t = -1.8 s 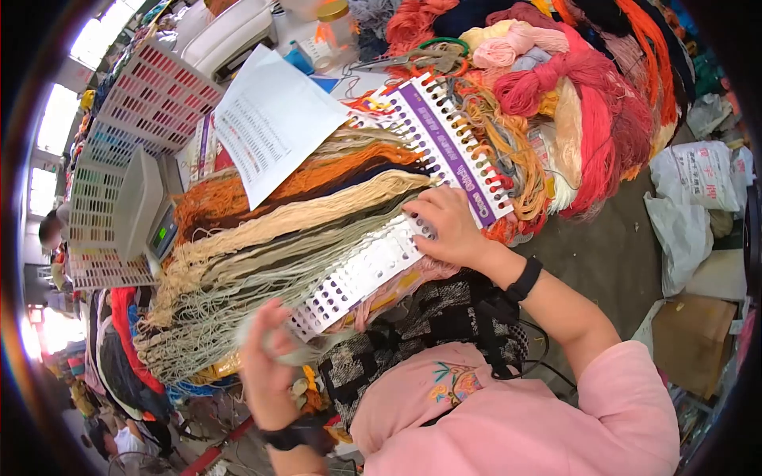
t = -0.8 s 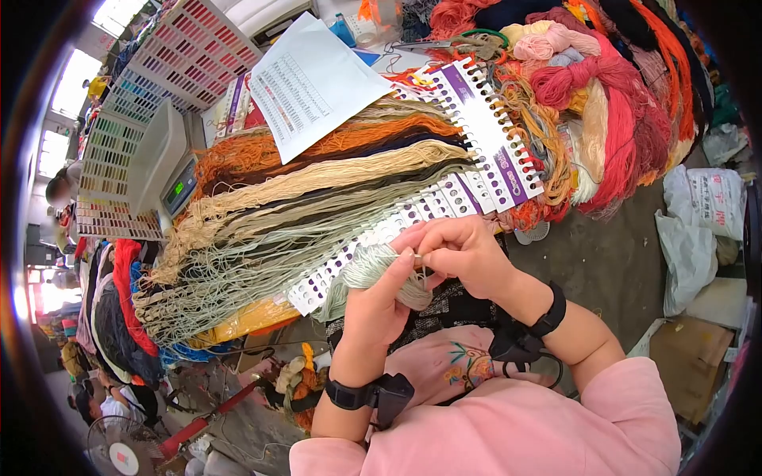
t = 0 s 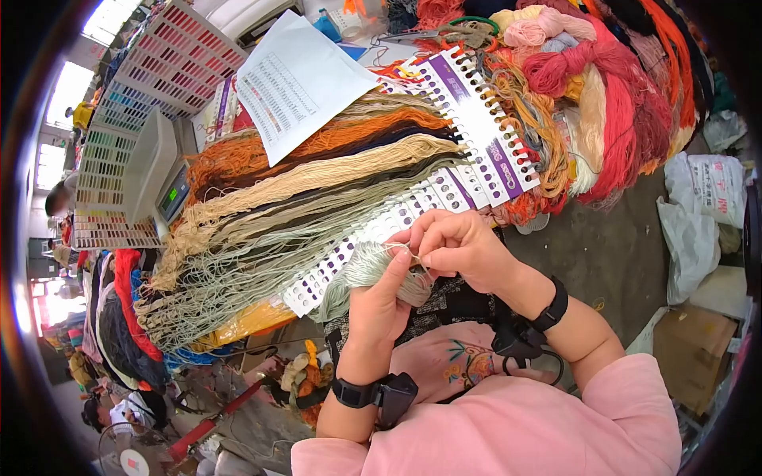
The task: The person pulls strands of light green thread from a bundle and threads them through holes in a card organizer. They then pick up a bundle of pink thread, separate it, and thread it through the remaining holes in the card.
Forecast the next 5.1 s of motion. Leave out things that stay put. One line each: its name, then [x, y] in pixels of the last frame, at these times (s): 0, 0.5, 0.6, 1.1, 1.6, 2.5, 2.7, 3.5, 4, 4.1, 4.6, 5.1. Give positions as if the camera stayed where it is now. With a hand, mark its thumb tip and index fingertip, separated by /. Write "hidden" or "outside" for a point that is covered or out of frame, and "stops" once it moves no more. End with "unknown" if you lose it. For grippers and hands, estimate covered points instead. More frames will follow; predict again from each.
light green thread bundle: [374, 267] [379, 269] [378, 269] [359, 276] [263, 339] [391, 218] [395, 210] [400, 207] [280, 346] [287, 350] [304, 361] [305, 333]
light green thread strand: [411, 252] [414, 246] [415, 243] [422, 263] [569, 158] [554, 118] [547, 124] [548, 124] [356, 233] hidden hidden hidden
left hand: [404, 254]/[407, 235] [379, 255]/[394, 244] [376, 256]/[391, 246] [352, 257]/[366, 250] [195, 354]/[195, 334] [452, 189]/[456, 192] [452, 175]/[451, 171] [465, 184]/[469, 182] [225, 314]/[242, 294] [244, 320]/[266, 301] [281, 348]/[318, 312] [287, 309]/[321, 280]
right hand: [426, 259]/[428, 264] [443, 239]/[439, 241] [445, 233]/[438, 235] [469, 261]/[460, 260] [693, 86]/[680, 66] [469, 180]/[471, 169] [471, 189]/[467, 174] [479, 174]/[469, 164] [462, 185]/[452, 165] [438, 210]/[428, 195] [332, 337]/[340, 338] [428, 268]/[423, 267]

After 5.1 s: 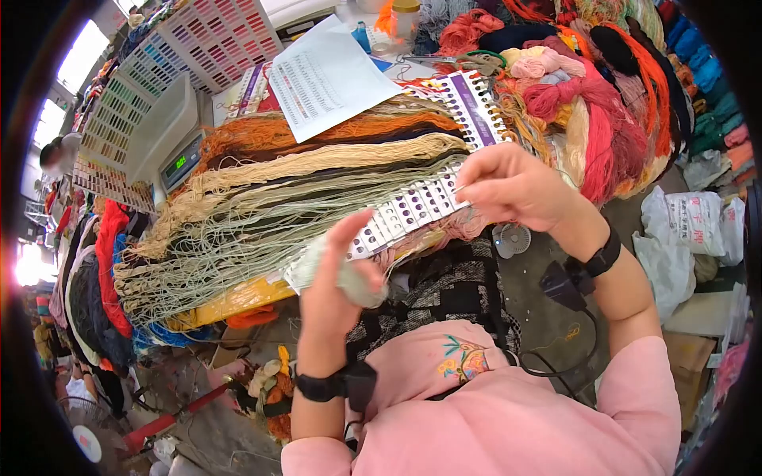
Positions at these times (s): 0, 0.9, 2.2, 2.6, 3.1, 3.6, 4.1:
light green thread bundle: [333, 271] [411, 186] [369, 208] [349, 240] [369, 240] [380, 249] [342, 271]
light green thread strand: [423, 212] [582, 123] [420, 161] hidden hidden hidden hidden
light green thread strand: hidden hidden hidden hidden hidden [395, 222] [451, 208]
left hand: [323, 241]/[359, 221] [451, 180]/[459, 179] [341, 150]/[351, 161] [312, 199]/[357, 188] [368, 211]/[404, 200] [367, 215]/[396, 204] [284, 241]/[290, 234]
right hand: [473, 189]/[467, 193] [511, 141]/[509, 141] [490, 172]/[485, 157] [464, 179]/[460, 168] [402, 229]/[393, 236] [428, 203]/[417, 210] [536, 152]/[531, 154]

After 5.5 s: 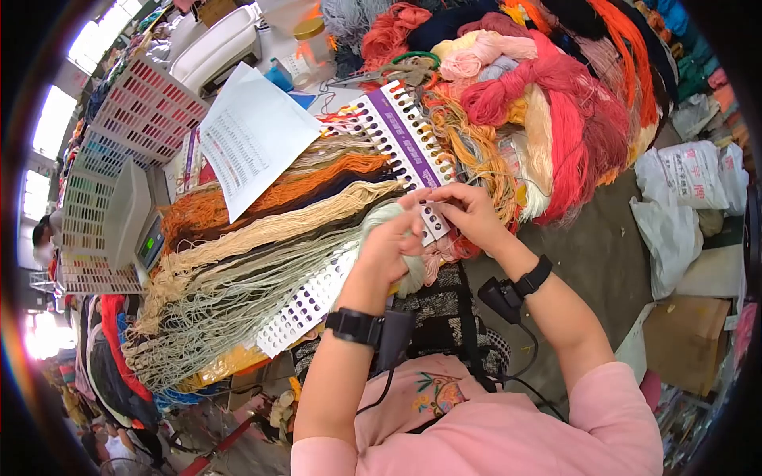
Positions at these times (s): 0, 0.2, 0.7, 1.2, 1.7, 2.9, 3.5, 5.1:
light green thread bundle: [387, 226] [367, 228] [270, 379] [316, 432] [295, 437] [244, 453] outside hidden
light green thread strand: [435, 205] [412, 212] hidden hidden hidden hidden hidden hidden
left hand: [416, 211]/[426, 199] [403, 211]/[403, 222] [226, 392]/[246, 377] [314, 469]/[321, 463] [248, 440]/[268, 444] outside outside unknown
right hand: [440, 206]/[431, 199] [431, 221]/[426, 197] [347, 300]/[307, 256] [277, 452]/[278, 446] [296, 452]/[290, 449] [297, 387]/[282, 378] [288, 378]/[283, 372] unknown

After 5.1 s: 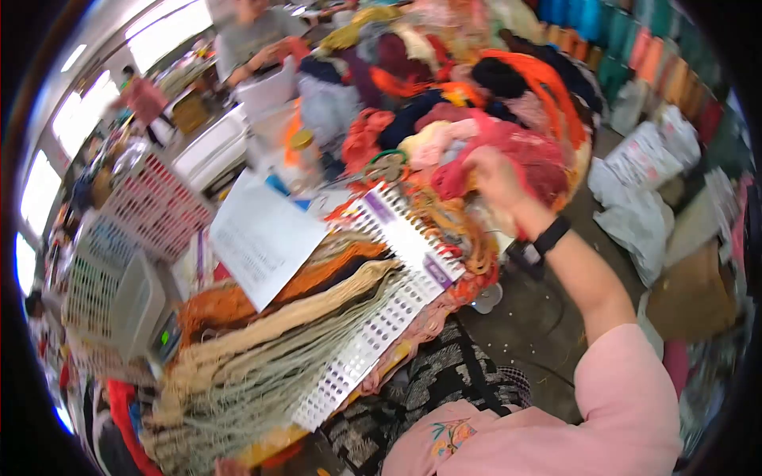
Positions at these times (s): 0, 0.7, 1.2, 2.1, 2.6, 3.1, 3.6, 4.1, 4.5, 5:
pink thread bundle: [476, 164] [468, 175] [341, 435] [341, 454] [347, 445] [327, 443] [334, 451] [330, 461] [315, 461] outside

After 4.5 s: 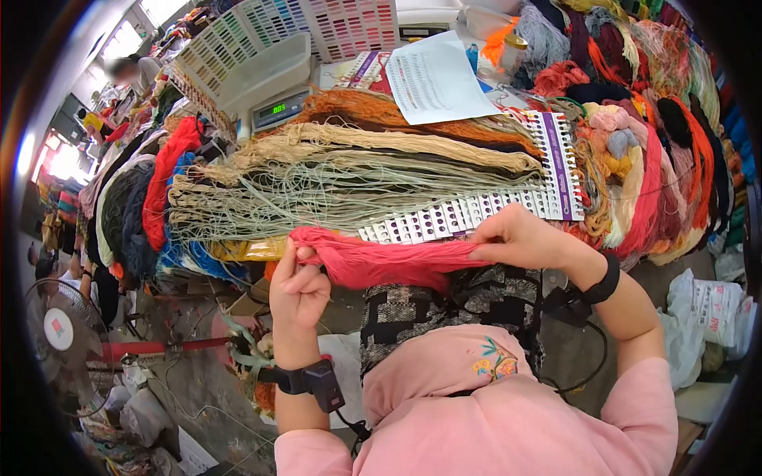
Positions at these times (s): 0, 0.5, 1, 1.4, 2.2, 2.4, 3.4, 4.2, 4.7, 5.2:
pink thread bundle: [387, 258] [412, 257] [379, 260] [312, 213] [170, 203] [158, 198] [372, 275] [387, 265] [378, 267] [373, 267]
left hand: [294, 240]/[304, 243] [391, 239]/[393, 255] [359, 254]/[366, 250] [235, 311]/[236, 311] [51, 139]/[61, 110] unknown
right hand: [478, 259]/[479, 251] [423, 239]/[409, 243] [374, 266]/[360, 250] [491, 78]/[482, 92] [248, 227]/[266, 221] [245, 224]/[256, 216] [398, 298]/[387, 293] [410, 257]/[405, 264] stops

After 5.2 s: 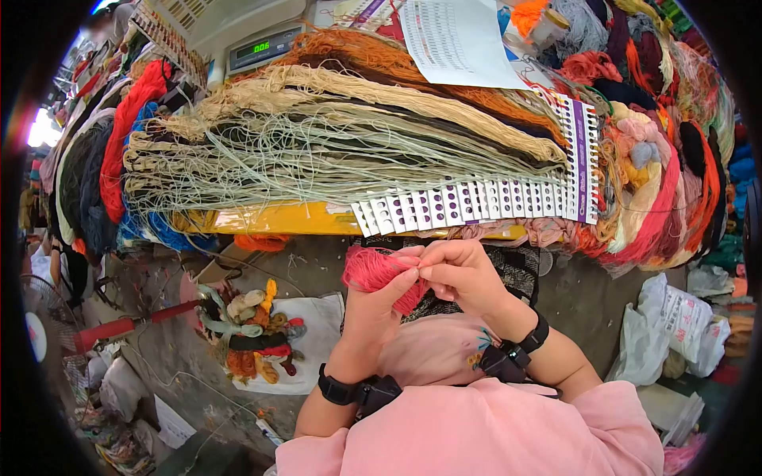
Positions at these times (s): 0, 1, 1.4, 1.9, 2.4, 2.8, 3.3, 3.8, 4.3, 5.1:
pink thread bundle: [381, 274] [294, 241] [323, 219] [310, 218] [185, 251] [313, 275] [339, 271] [333, 270] [273, 284] [334, 217]
pink thread strand: hidden [438, 177] [419, 168] [408, 169] [257, 226] [307, 215] [307, 215] [307, 215] [307, 215] hidden
pink thread strand: hidden hidden hidden hidden hidden hidden hidden [370, 253] [475, 259] [463, 172]
left hand: [405, 266]/[411, 256] [349, 222]/[353, 228] [346, 219]/[346, 225] [325, 217]/[335, 213] [142, 256]/[147, 245] [316, 261]/[335, 255] [321, 247]/[364, 232] [340, 253]/[351, 249] [252, 266]/[264, 254] [355, 213]/[361, 212]
right hand: [425, 270]/[423, 272] [372, 211]/[374, 205] [357, 235]/[353, 209] [363, 220]/[360, 211] [351, 242]/[352, 208] [372, 194]/[363, 172] [363, 260]/[363, 264] [392, 257]/[389, 260] [579, 118]/[578, 116] [374, 224]/[372, 207]

